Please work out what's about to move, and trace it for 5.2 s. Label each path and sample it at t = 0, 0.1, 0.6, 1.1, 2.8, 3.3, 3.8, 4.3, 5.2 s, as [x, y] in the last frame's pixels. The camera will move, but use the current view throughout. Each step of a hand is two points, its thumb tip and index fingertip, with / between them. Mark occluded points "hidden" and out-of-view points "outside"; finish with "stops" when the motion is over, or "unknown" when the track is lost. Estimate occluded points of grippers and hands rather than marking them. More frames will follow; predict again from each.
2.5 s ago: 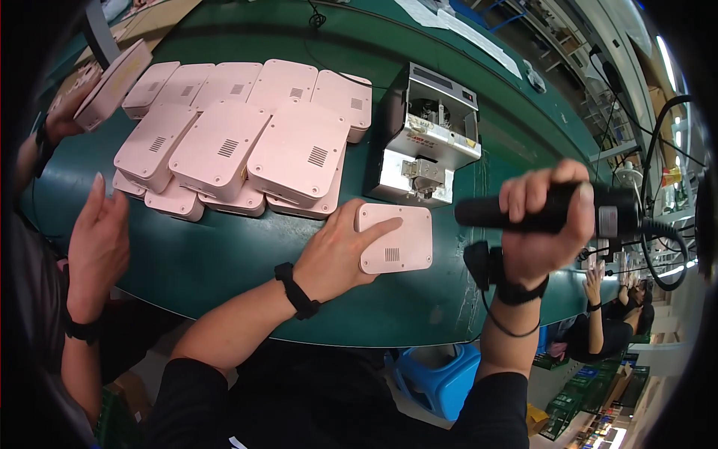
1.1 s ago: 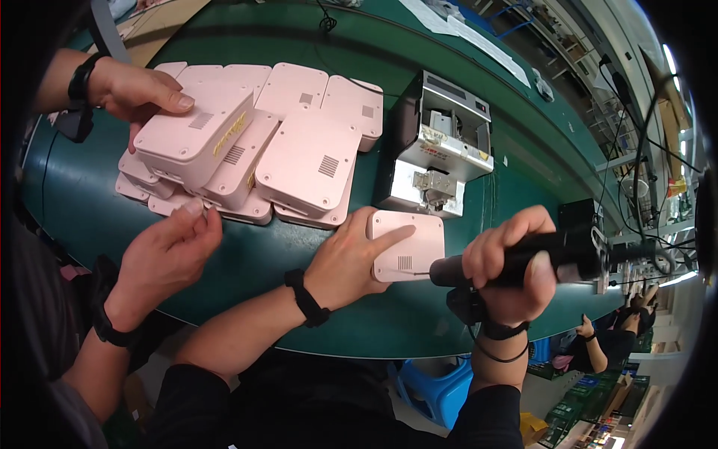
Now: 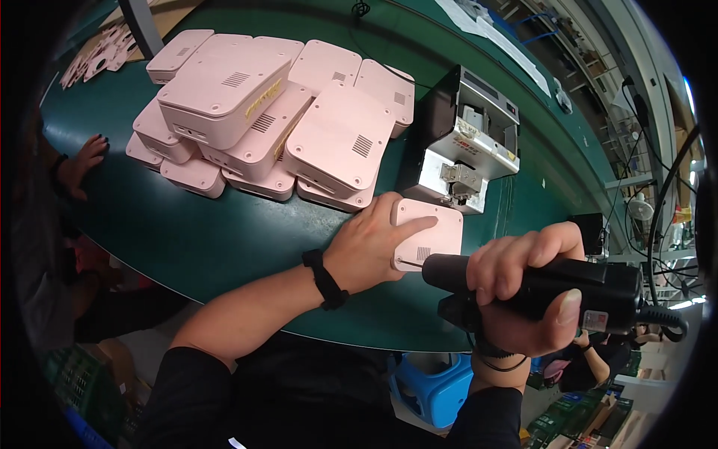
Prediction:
black electric screwdriver: [541, 287] [526, 282] [536, 272] [591, 363] hidden [594, 215] [574, 213] [550, 226] [570, 178]
pink plastic device housing: [426, 237] [427, 236] [425, 238] [451, 322] [584, 174] [584, 174] [584, 174] [584, 174] hidden
pink plastic device housing: [340, 137] [340, 137] [340, 137] [340, 137] [391, 281] [417, 250] [412, 245] [412, 247] [433, 244]
left hand: [403, 265]/[432, 220] [403, 264]/[432, 220] [402, 269]/[429, 219] [426, 292]/[415, 318] [359, 312]/[396, 277] [376, 278]/[417, 240] [371, 280]/[414, 238] [371, 282]/[415, 240] [395, 273]/[436, 237]
right hand: [579, 298]/[538, 249] [559, 292]/[522, 247] [591, 282]/[552, 234] [630, 378]/[622, 358] unknown

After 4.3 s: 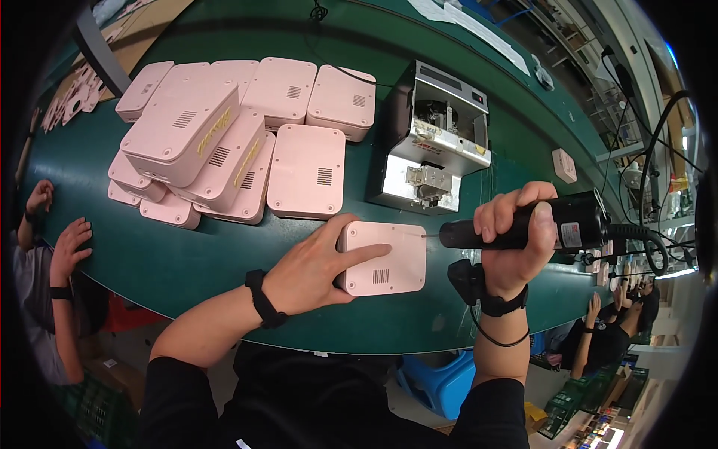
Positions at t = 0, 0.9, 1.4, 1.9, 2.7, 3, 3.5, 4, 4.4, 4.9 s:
black electric screwdriver: [525, 226] [542, 173] [534, 208] [528, 210] [537, 183] [523, 216] [508, 216] [487, 215] [564, 199] [556, 269]
pink plastic device housing: [384, 258] [407, 253] [406, 252] [405, 248] [402, 251] [402, 251] [399, 249] stops
left hand: [352, 293]/[389, 249] [376, 281]/[412, 243] [375, 281]/[411, 241] [375, 283]/[412, 241] [379, 281]/[411, 242] [379, 282]/[412, 242] [377, 282]/[410, 242] [375, 283]/[410, 243] [369, 279]/[402, 237] [366, 276]/[401, 235]
right hand: [544, 206]/[525, 199] [570, 147]/[545, 139] [563, 181]/[536, 170] [553, 192]/[525, 179] [577, 153]/[542, 144] [574, 197]/[526, 170] [569, 210]/[519, 175] [526, 203]/[485, 180] [597, 173]/[563, 155] [592, 254]/[563, 234]

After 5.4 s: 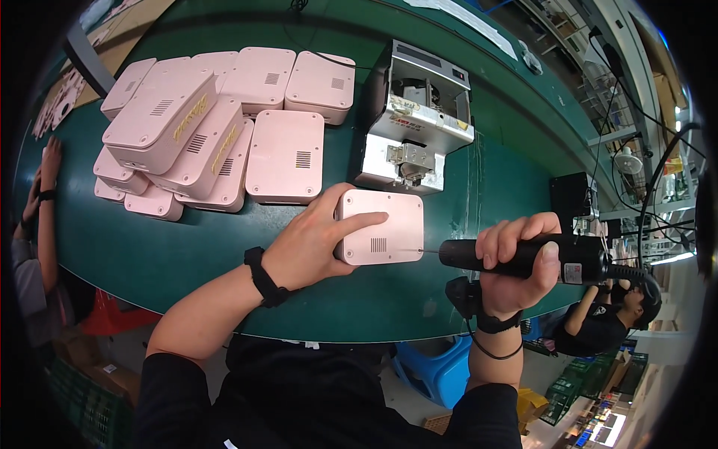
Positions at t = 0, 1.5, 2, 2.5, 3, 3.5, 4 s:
black electric screwdriver: [525, 256] [530, 235] [498, 272] [540, 176] [500, 282] [493, 281] [474, 287]
pink plastic device housing: [380, 228] [346, 235] [348, 238] [348, 233] [338, 237] [333, 237] hidden
right hand: [554, 247]/[528, 231] [586, 208]/[536, 190] [535, 270]/[499, 240] [587, 152]/[541, 131] [577, 295]/[515, 234] [566, 332]/[511, 234] [539, 331]/[493, 241]

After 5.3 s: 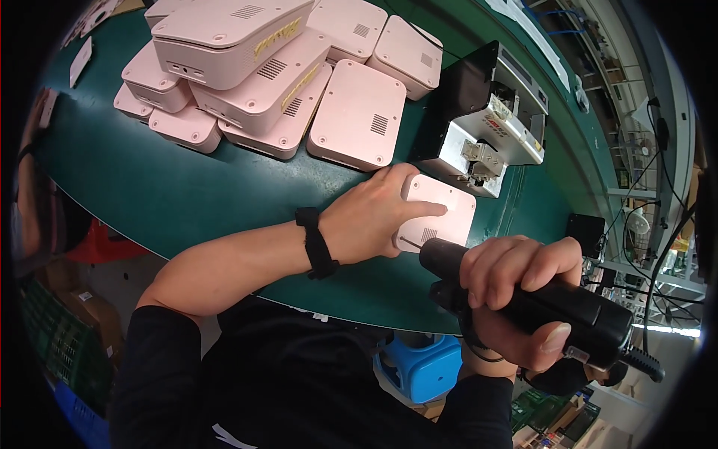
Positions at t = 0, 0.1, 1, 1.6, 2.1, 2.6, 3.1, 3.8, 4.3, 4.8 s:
black electric screwdriver: [530, 296] [526, 301] [585, 380] [602, 191] [583, 247] [565, 237] [589, 197] [587, 208] [571, 211] [602, 189]
pink plastic device housing: [435, 214] [439, 217] [621, 165] stops
pink plastic device housing: [357, 116] [357, 116] [357, 116] [386, 245] [409, 227] [406, 227] [435, 222] stops
left hand: [397, 242]/[444, 209] [396, 239]/[442, 208] [470, 261]/[480, 220] [350, 281]/[402, 252] [372, 255]/[420, 221] [371, 254]/[419, 221] [399, 251]/[448, 215] stops
right hand: [558, 359]/[540, 265] [558, 348]/[532, 270] [606, 402]/[600, 366] [630, 168]/[610, 152] [607, 228]/[589, 209] [588, 224]/[566, 208] [618, 180]/[595, 164] [614, 192]/[591, 173] [591, 191]/[567, 179] [630, 169]/[604, 152]

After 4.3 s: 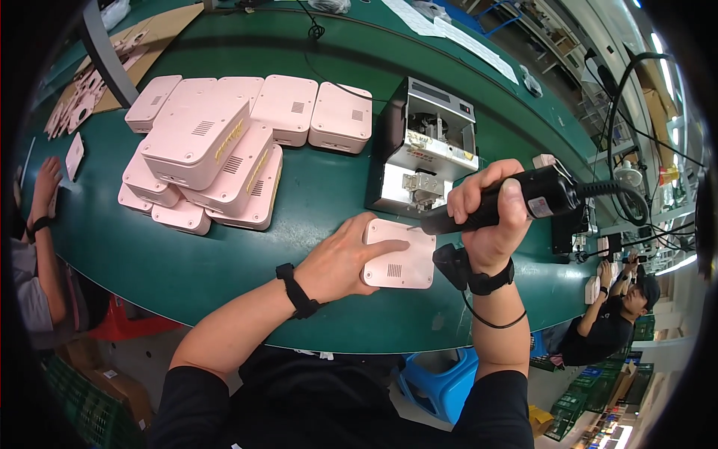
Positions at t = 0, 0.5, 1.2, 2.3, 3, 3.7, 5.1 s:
black electric screwdriver: [501, 204] [526, 171] [486, 200] [535, 243] [523, 255] [523, 250] [521, 248]
right hand: [512, 179]/[490, 177] [548, 139]/[519, 137] [504, 176]/[472, 170] [574, 220]/[538, 208] [554, 233]/[524, 224] [570, 238]/[532, 224] [575, 228]/[532, 217]

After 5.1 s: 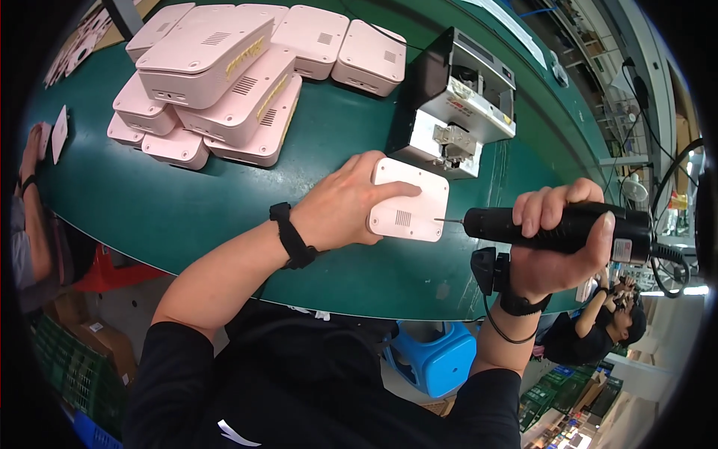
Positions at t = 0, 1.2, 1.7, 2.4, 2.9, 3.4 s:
black electric screwdriver: [559, 228] [524, 262] [574, 176] [501, 254] [452, 227] [585, 354]
pink plastic device housing: hidden hidden [408, 204] [408, 202] [429, 200] hidden
right hand: [614, 220]/[575, 198] [573, 269]/[535, 233] [626, 169]/[588, 139] [551, 284]/[509, 208] [400, 234]/[431, 204] [572, 377]/[571, 351]

